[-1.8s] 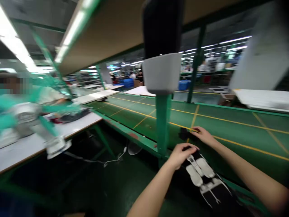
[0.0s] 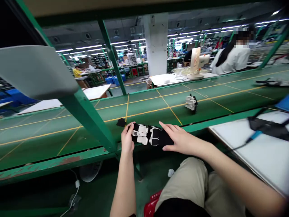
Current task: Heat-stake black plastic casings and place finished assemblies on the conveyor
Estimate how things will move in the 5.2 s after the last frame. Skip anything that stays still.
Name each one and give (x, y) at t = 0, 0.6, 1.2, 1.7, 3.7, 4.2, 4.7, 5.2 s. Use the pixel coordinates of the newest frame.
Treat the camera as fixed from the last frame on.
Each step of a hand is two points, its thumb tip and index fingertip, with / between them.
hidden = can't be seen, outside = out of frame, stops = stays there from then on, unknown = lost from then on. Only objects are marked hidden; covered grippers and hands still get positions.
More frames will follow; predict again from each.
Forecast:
black toy car chassis with white seats: (151, 136) (203, 140) (244, 137) (200, 127) (237, 113) outside outside (266, 116)
left hand: (136, 124)/(136, 123) (186, 113)/(186, 112) (225, 111)/(227, 107) (178, 103)/(188, 99) (229, 115)/(234, 101) outside (277, 117)/outside unknown
right hand: (163, 145)/(159, 123) (220, 161)/(228, 140) (248, 161)/(274, 143) (224, 154)/(239, 135) unknown

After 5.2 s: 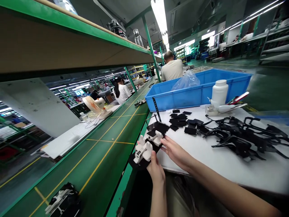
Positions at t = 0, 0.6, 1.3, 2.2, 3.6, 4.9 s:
black toy car chassis with white seats: (148, 146) (137, 154) (109, 178) (167, 142) (170, 156) (175, 151)
curved black plastic side trim: hidden hidden hidden (225, 123) (190, 148) (186, 146)
right hand: (161, 140)/(157, 138) (158, 154)/(149, 145) (170, 138)/(161, 136) (225, 127)/(230, 126) (198, 156)/(193, 141) (202, 157)/(192, 149)

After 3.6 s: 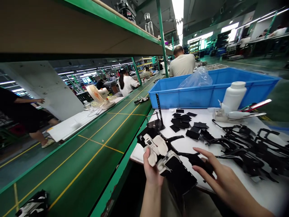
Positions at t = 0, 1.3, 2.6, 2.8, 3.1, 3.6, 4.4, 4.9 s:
black toy car chassis with white seats: (166, 160) (172, 157) (175, 168) (172, 168) (171, 167) (147, 153) (157, 153) (134, 159)
curved black plastic side trim: (190, 156) (185, 153) (188, 160) (186, 160) (184, 161) hidden hidden hidden
left hand: (149, 147)/(152, 142) (154, 147)/(164, 141) unknown
right hand: (197, 167)/(194, 149) (201, 168)/(192, 158) (178, 136)/(178, 140) (176, 135)/(174, 137) (173, 135)/(168, 137) (175, 161)/(167, 158) (176, 168)/(170, 162) (150, 157)/(150, 162)

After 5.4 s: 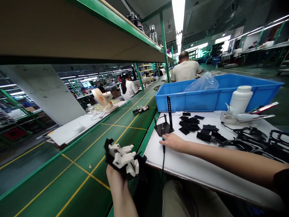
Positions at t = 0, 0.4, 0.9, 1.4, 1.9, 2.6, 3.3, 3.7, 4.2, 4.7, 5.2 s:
black toy car chassis with white seats: (125, 160) (142, 147) (161, 146) (164, 147) (168, 148) (169, 149) (169, 149) (169, 149) (169, 148) (168, 150) (166, 150)
blue-handled soldering iron: (163, 140) (183, 137) (192, 132) (199, 137) (203, 138) (216, 135) (212, 134) (212, 135) (213, 134) (196, 151) (199, 149)
left hand: (121, 151)/(121, 147) (133, 143)/(134, 140) (159, 140)/(162, 137) (167, 141)/(171, 138) (172, 143)/(175, 140) (174, 143)/(176, 141) (174, 144)/(177, 142) (174, 144)/(177, 141) (174, 145)/(177, 142) (179, 147)/(180, 146) (141, 146)/(132, 140)
right hand: (168, 141)/(162, 143) (177, 137)/(172, 135) (188, 134)/(184, 130) (194, 137)/(192, 135) (197, 138)/(198, 135) (204, 130)/(206, 135) (201, 131)/(203, 135) (201, 131)/(204, 136) (203, 130)/(206, 135) (187, 145)/(184, 144) (188, 145)/(186, 146)

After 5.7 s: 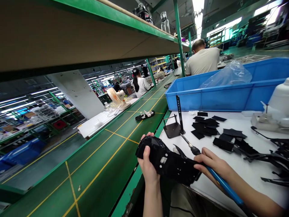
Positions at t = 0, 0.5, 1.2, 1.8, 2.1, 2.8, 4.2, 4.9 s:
black toy car chassis with white seats: (168, 162) (177, 173) (178, 176) (178, 178) (179, 179) (178, 180) (182, 185) (182, 186)
blue-handled soldering iron: (210, 170) (229, 166) (229, 166) (229, 166) (228, 165) (225, 165) (231, 165) (231, 166)
left hand: (146, 146)/(141, 136) (160, 146)/(158, 139) (169, 148)/(167, 141) (169, 150)/(168, 143) (168, 150)/(167, 141) (168, 148)/(166, 141) (173, 151)/(168, 141) (174, 151)/(169, 142)
right hand: (196, 164)/(195, 164) (213, 162)/(208, 166) (215, 162)/(216, 172) (215, 160)/(214, 169) (215, 159)/(214, 168) (211, 161)/(212, 169) (217, 158)/(216, 168) (215, 158)/(216, 168)

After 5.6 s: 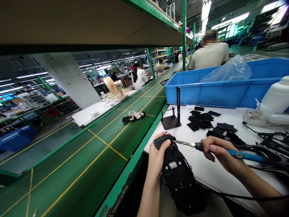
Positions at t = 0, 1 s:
black toy car chassis with white seats: (177, 172) (182, 124)
left hand: (170, 139)/(167, 133) (188, 128)/(193, 116)
right hand: (207, 145)/(206, 152) (192, 129)/(193, 126)

